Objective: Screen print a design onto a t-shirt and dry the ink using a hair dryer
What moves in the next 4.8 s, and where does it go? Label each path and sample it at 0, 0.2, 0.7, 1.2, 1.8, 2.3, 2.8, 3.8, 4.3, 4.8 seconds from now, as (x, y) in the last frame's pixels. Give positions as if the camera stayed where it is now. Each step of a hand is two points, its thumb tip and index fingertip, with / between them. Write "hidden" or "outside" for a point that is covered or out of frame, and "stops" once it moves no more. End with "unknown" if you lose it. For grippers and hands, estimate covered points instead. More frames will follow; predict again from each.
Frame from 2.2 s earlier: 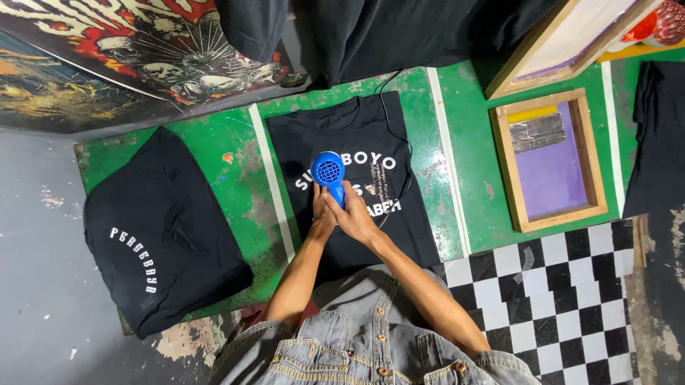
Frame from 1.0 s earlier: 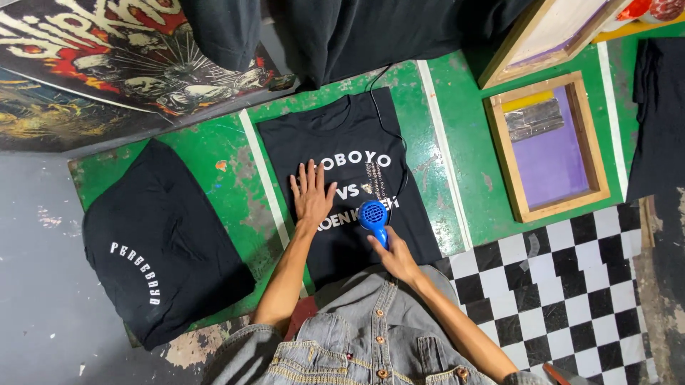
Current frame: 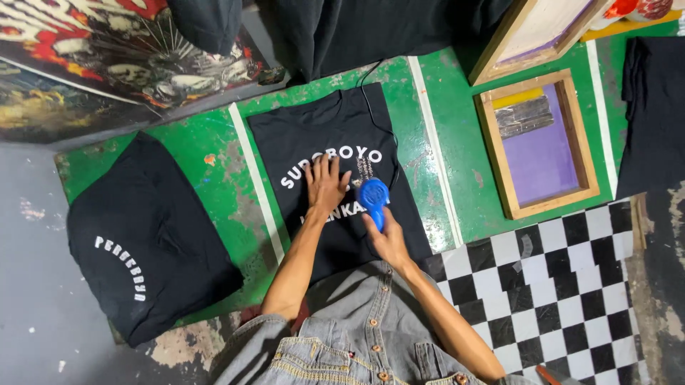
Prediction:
blue hair dryer: (374, 199) (336, 186) (392, 229) (362, 142) (378, 170) (381, 186) (366, 189) (387, 167) (415, 251) (389, 226)
left hand: (350, 172)/(337, 155) (365, 175)/(357, 155) (341, 167)/(328, 150) (363, 178)/(362, 160) (377, 186)/(370, 163) (356, 180)/(347, 159) (358, 188)/(358, 160) (399, 222)/(396, 201) (383, 232)/(375, 209) (377, 232)/(368, 209)
right hand: (363, 215)/(368, 216) (329, 204)/(335, 202) (379, 244)/(385, 249) (352, 161)/(359, 164) (367, 188)/(372, 191) (371, 203)/(377, 206) (361, 209)/(369, 212) (375, 185)/(380, 192) (405, 265)/(409, 269) (377, 244)/(384, 249)

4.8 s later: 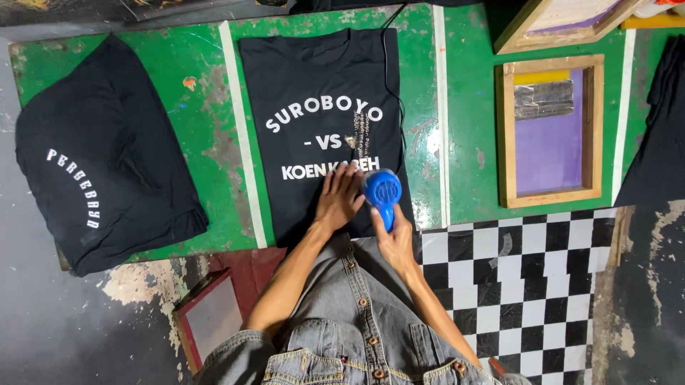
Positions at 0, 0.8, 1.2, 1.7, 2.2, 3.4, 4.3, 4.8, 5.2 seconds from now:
blue hair dryer: (383, 194) (373, 192) (375, 211) (354, 193) (344, 176) (304, 182) (293, 176) (356, 195) (323, 162)
left hand: (365, 195)/(359, 169) (350, 189)/(341, 166) (358, 195)/(350, 171) (338, 193)/(327, 168) (343, 200)/(337, 175) (310, 205)/(309, 184) (314, 191)/(315, 166) (325, 163)/(312, 143) (329, 172)/(325, 152)
right hand: (369, 211)/(374, 217) (361, 211)/(366, 217) (364, 227)/(370, 234) (344, 211)/(352, 218) (333, 195)/(341, 198) (299, 202)/(305, 203) (287, 197)/(295, 192) (345, 214)/(351, 219) (316, 181)/(323, 184)

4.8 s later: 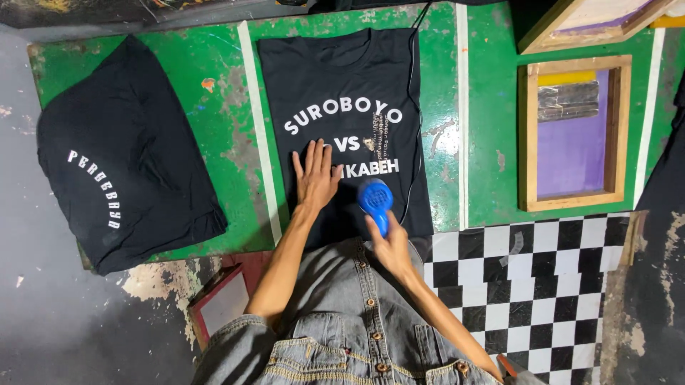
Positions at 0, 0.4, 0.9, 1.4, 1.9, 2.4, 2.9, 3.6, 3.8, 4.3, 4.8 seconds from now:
blue hair dryer: (376, 201) (344, 169) (380, 204) (372, 173) (380, 166) (397, 210) (398, 167) (398, 216) (397, 168) (406, 214) (408, 131)
left hand: (342, 167)/(329, 147) (345, 176)/(341, 156) (352, 172)/(345, 151) (353, 172)/(346, 150) (367, 166)/(368, 143) (362, 168)/(356, 147) (390, 180)/(392, 164) (384, 165)/(381, 145) (387, 165)/(391, 142) (377, 142)/(370, 121) (395, 161)/(400, 145)
right hand: (364, 219)/(370, 225) (337, 188)/(344, 190) (370, 221)/(376, 225) (363, 192)/(370, 195) (370, 185)/(377, 189) (385, 227)/(392, 229) (385, 187)/(392, 192) (388, 231)/(393, 234) (384, 187)/(391, 191) (395, 228)/(398, 232) (394, 151)/(402, 158)

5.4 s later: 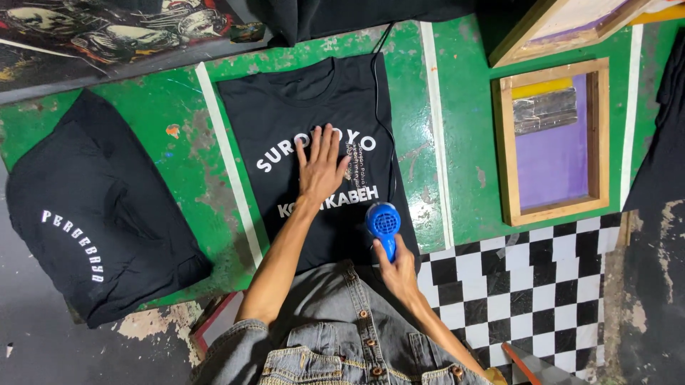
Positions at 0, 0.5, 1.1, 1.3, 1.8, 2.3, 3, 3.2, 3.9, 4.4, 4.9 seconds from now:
blue hair dryer: (383, 225) (362, 156) (372, 203) (351, 155) (351, 204) (332, 170) (345, 213) (310, 168) (328, 212) (258, 141) (330, 212)
left hand: (350, 158)/(339, 132) (359, 173)/(355, 146) (340, 161)/(325, 136) (349, 170)/(340, 143) (317, 164)/(299, 140) (337, 177)/(326, 149) (304, 169)/(283, 148) (315, 174)/(300, 152) (296, 172)/(273, 151) (315, 189)/(304, 167) (287, 174)/(264, 154)
right hand: (369, 241)/(376, 246) (348, 179)/(358, 182) (360, 220)/(368, 224) (340, 176)/(351, 179) (340, 222)/(350, 226) (320, 191)/(331, 193) (336, 233)/(344, 238) (302, 189)/(313, 192) (320, 232)/(328, 232) (252, 169)/(265, 165) (320, 231)/(328, 232)

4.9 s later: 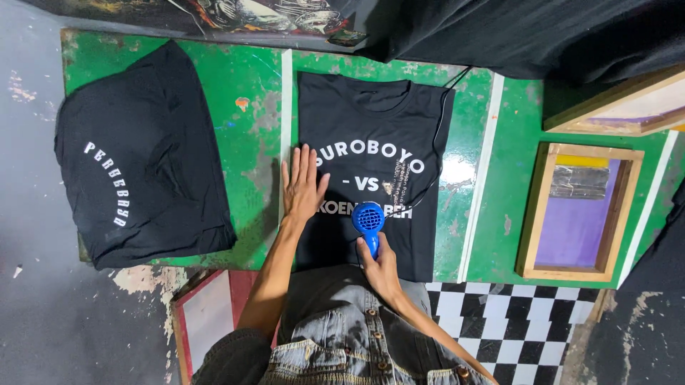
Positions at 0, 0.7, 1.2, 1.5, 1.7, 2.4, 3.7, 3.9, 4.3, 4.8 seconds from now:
blue hair dryer: (368, 222) (331, 188) (370, 244) (340, 237) (343, 245) (365, 244) (393, 258) (413, 293) (403, 262) (410, 273)
left hand: (329, 176)/(314, 152) (318, 203)/(321, 177) (338, 220)/(330, 193) (359, 247)/(361, 222) (352, 244)/(353, 220) (365, 247)/(359, 221) (370, 250)/(377, 224) (373, 242)/(366, 217) (380, 258)/(392, 225) (384, 254)/(388, 224)
right hand: (356, 239)/(360, 242) (319, 208)/(328, 208) (357, 262)/(366, 264) (331, 258)/(339, 241) (334, 264)/(341, 262) (357, 269)/(363, 259) (380, 282)/(386, 280) (400, 311)/(406, 307) (391, 285)/(395, 279) (396, 294)/(400, 290)

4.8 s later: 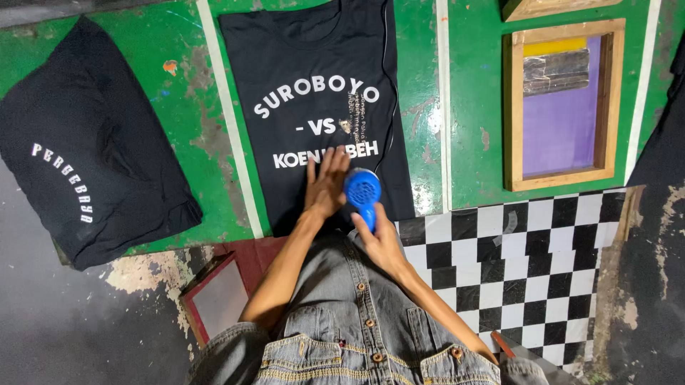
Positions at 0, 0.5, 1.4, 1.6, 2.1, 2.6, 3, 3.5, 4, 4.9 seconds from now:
blue hair dryer: (363, 194) (375, 197) (402, 216) (377, 186) (373, 174) (388, 194) (374, 173) (386, 200) (338, 142) (303, 118)
left hand: (350, 187)/(347, 154) (345, 181)/(339, 154) (327, 177)/(315, 154) (353, 181)/(344, 153) (368, 182)/(366, 155) (367, 176)/(365, 150) (373, 182)/(374, 160) (335, 173)/(326, 148) (341, 166)/(340, 139) (336, 161)/(334, 141)
right hand: (351, 218)/(357, 213) (363, 220)/(370, 218) (388, 236)/(394, 234) (365, 210)/(371, 207) (362, 200)/(368, 195) (376, 215)/(381, 215) (360, 198)/(364, 190) (373, 219)/(377, 222) (323, 164)/(331, 167) (290, 144)/(297, 140)

